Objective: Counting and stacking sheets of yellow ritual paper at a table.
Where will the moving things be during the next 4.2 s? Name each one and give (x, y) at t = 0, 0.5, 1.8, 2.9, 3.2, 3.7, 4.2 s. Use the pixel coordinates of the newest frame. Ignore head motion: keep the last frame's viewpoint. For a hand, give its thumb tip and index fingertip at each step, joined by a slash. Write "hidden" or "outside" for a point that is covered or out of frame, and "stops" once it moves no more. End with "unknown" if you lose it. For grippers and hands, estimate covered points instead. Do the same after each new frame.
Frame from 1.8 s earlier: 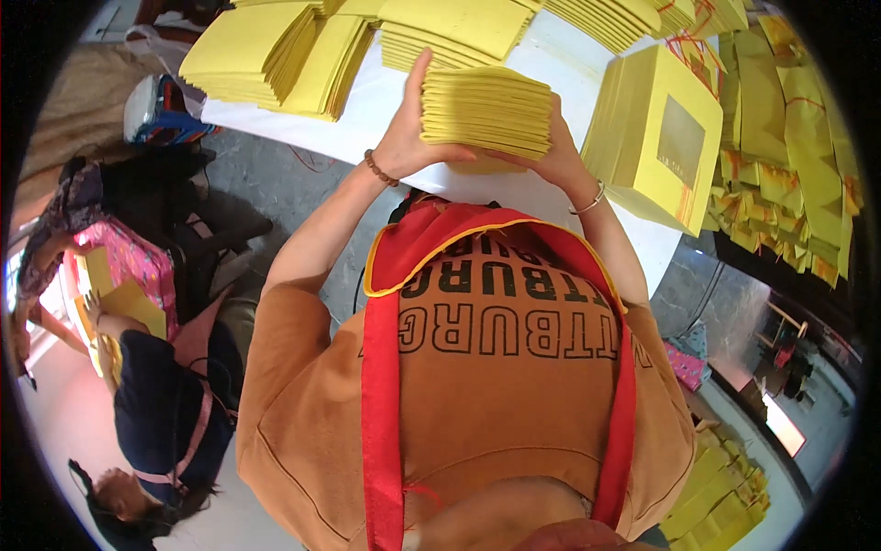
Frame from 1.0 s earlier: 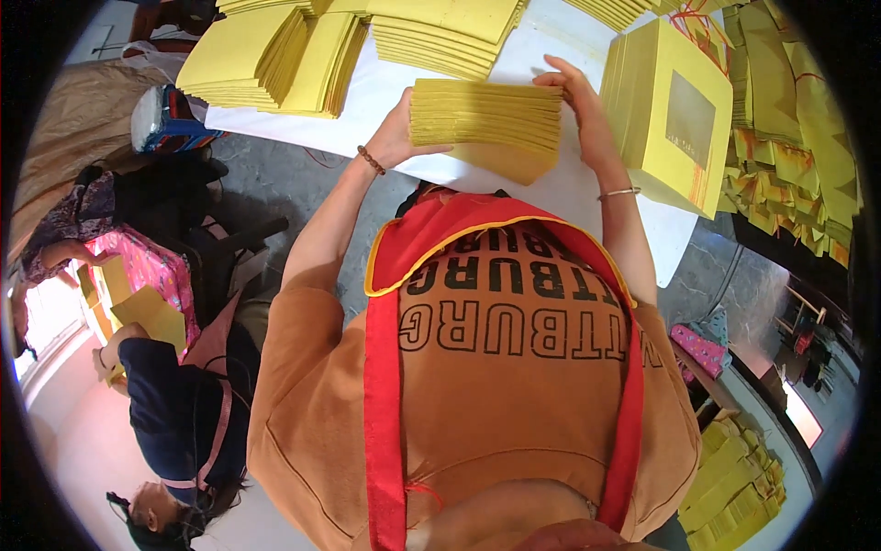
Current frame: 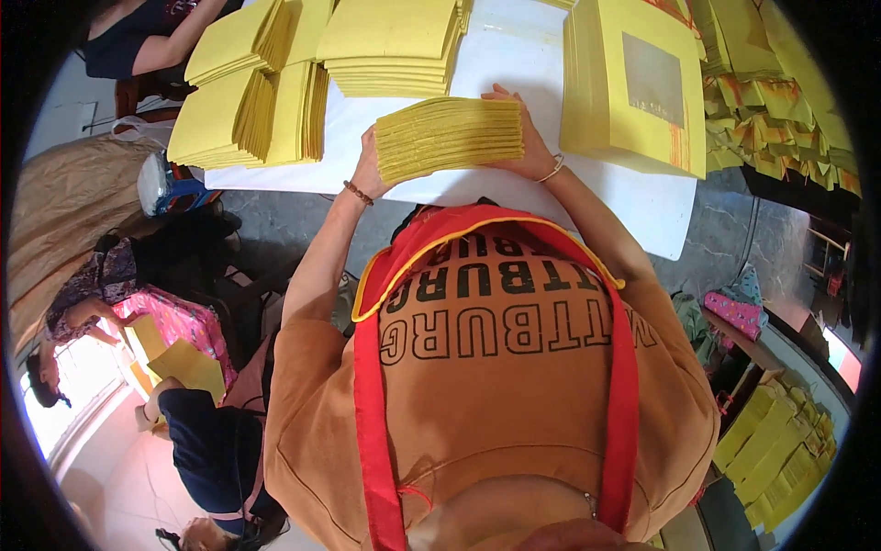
stack of folded yellow paper: (449, 136) (434, 136) (446, 119) (449, 124) (468, 123) (461, 118) (452, 125)
left hand: (428, 174)/(421, 137) (404, 185)/(407, 136) (420, 171)/(404, 111) (457, 167)/(395, 84) (457, 164)/(428, 96) (454, 175)/(428, 115) (443, 171)/(437, 125)
right hand: (475, 164)/(488, 96) (554, 80)/(489, 69) (475, 157)/(481, 99) (473, 149)/(456, 86) (517, 178)/(540, 57) (475, 168)/(520, 67) (466, 178)/(496, 78)

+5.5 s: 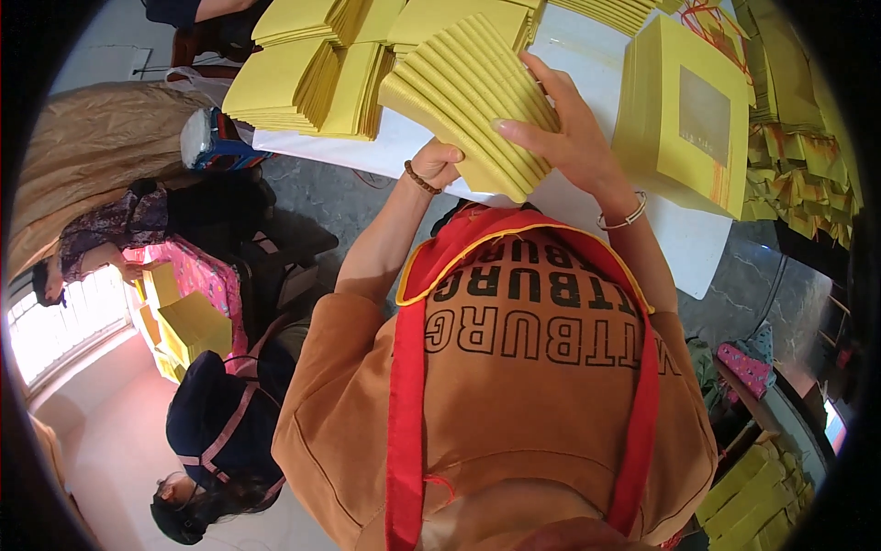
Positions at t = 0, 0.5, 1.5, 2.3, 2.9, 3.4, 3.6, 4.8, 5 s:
stack of folded yellow paper: (471, 105) (466, 103) (464, 110) (477, 104) (511, 114) (528, 135) (531, 137) (509, 141) (509, 141)
left hand: (459, 151)/(487, 112) (456, 151)/(485, 115) (456, 155)/(479, 107) (487, 161)/(484, 121) (495, 171)/(482, 111) (465, 134)/(426, 64) (455, 111)/(440, 67) (480, 139)/(471, 111) (485, 132)/(478, 107)
right hand: (504, 129)/(523, 59) (505, 120)/(516, 58) (519, 102)/(513, 62) (504, 181)/(548, 72) (521, 163)/(566, 86) (575, 137)/(539, 128) (572, 140)/(541, 131) (574, 152)/(557, 146) (554, 163)/(556, 149)

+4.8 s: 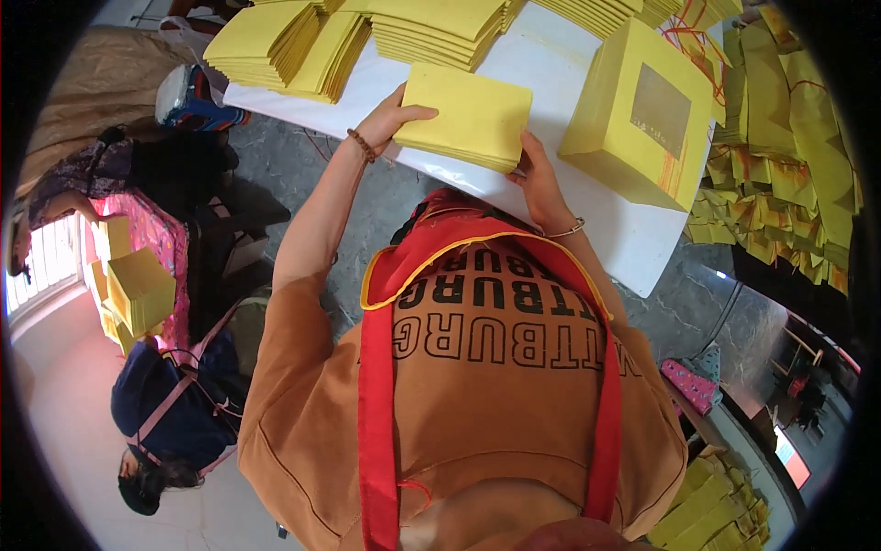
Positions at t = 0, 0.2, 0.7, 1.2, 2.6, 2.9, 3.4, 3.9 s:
stack of folded yellow paper: (464, 117) (462, 117) (463, 115) (463, 115) (409, 106) stops
stack of folded yellow paper: (262, 44) (262, 44) (262, 44) (262, 44) (295, 27) (292, 29) (293, 25) (295, 67)
left hand: (435, 111)/(433, 87) (441, 104)/(440, 84) (438, 98)/(414, 72) (441, 97)/(412, 75) (259, 29)/(229, 61) (257, 39)/(238, 61) (262, 34)/(237, 62) (223, 130)/(217, 83)
right hand: (525, 133)/(511, 129) (504, 141)/(510, 132) (505, 135)/(513, 125) (509, 136)/(520, 129) (336, 87)/(339, 80) (309, 25)/(325, 57) (288, 4)/(285, 38) (314, 101)/(321, 58)

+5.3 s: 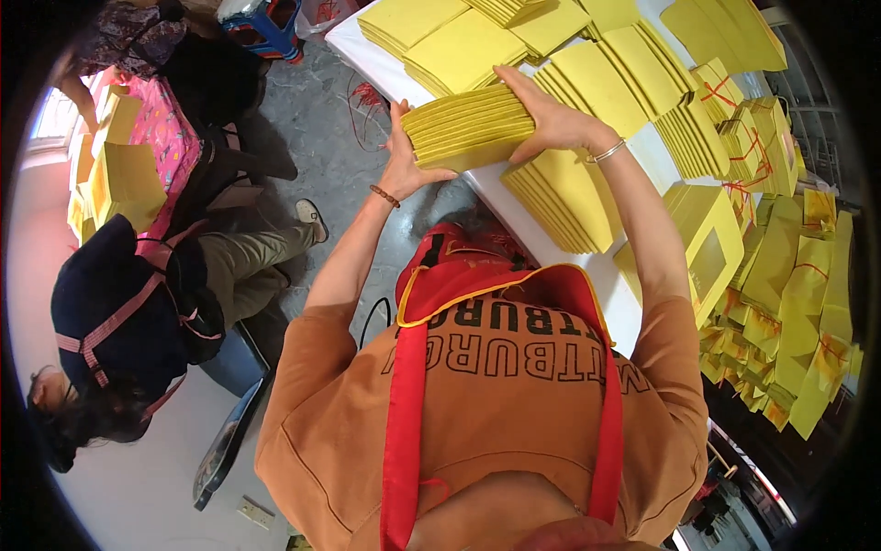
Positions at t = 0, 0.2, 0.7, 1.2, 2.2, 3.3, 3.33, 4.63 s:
stack of folded yellow paper: (468, 128) (470, 123) (456, 125) (460, 99) (479, 111) (484, 113) (484, 112) (474, 121)
left hand: (456, 176)/(394, 102) (461, 165)/(402, 100) (453, 167)/(404, 102) (452, 178)/(388, 80) (469, 167)/(424, 84) (475, 169)/(423, 83) (475, 168)/(422, 85) (475, 164)/(440, 93)
right hand: (516, 152)/(497, 67) (515, 146)/(494, 72) (481, 138)/(451, 79) (492, 139)/(497, 62) (512, 168)/(515, 63) (516, 150)/(515, 39) (513, 148)/(505, 39) (480, 129)/(453, 74)

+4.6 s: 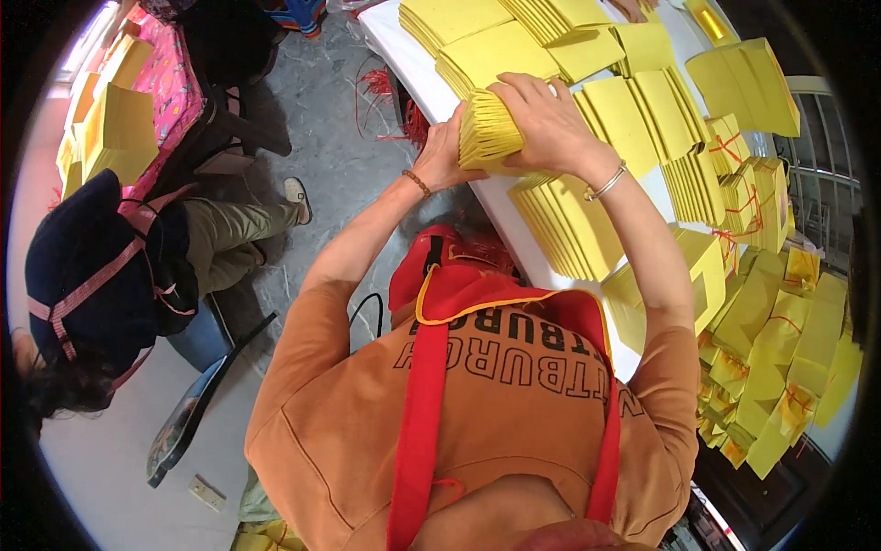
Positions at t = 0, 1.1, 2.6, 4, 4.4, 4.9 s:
stack of folded yellow paper: (498, 129) (517, 108) (507, 115) (529, 71) (603, 162) (607, 190)
left hand: (487, 171)/(467, 93) (476, 147)/(446, 60) (490, 172)/(449, 80) (515, 114)/(503, 62) (594, 117)/(606, 121) (600, 216)/(603, 204)
right hand: (505, 139)/(493, 80) (558, 133)/(556, 88) (530, 163)/(554, 76) (588, 98)/(596, 13) (677, 156)/(641, 120) (648, 170)/(621, 165)

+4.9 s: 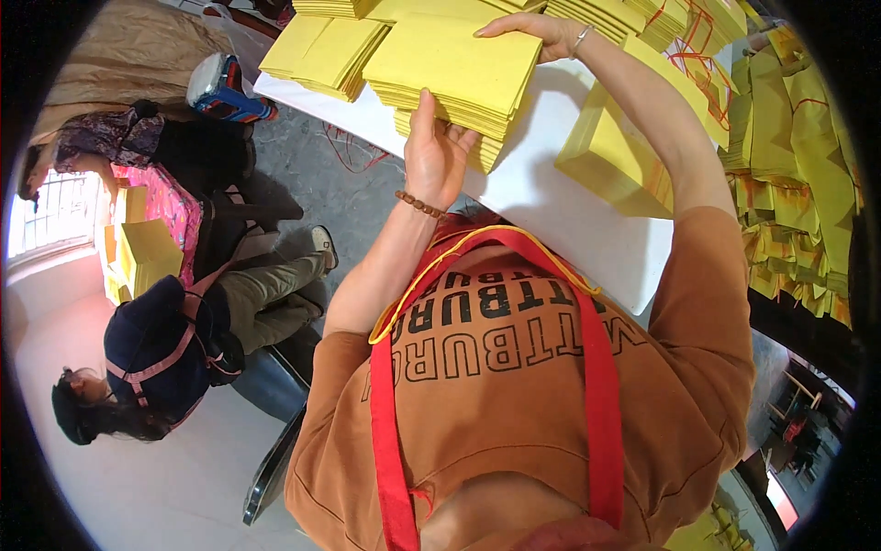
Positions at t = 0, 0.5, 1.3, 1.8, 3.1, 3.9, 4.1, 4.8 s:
stack of folded yellow paper: (452, 72) (449, 85) (467, 89) (468, 87) (498, 73) stops
red plastic string: hidden hidden hidden hidden hidden (348, 118) (343, 117) (359, 139)
left hand: (422, 92)/(447, 84) (416, 106)/(437, 100) (459, 122)/(454, 116) (458, 124)/(421, 120) (379, 138)/(381, 133) (368, 115)/(361, 116) (362, 115)/(356, 116) (374, 158)/(379, 160)
right hand: (480, 28)/(471, 46) (465, 55)/(461, 66) (486, 60)/(478, 75) (483, 57)/(477, 62) (435, 237)/(429, 232) (427, 212)/(430, 213) (427, 215)/(431, 217) (398, 182)/(404, 189)

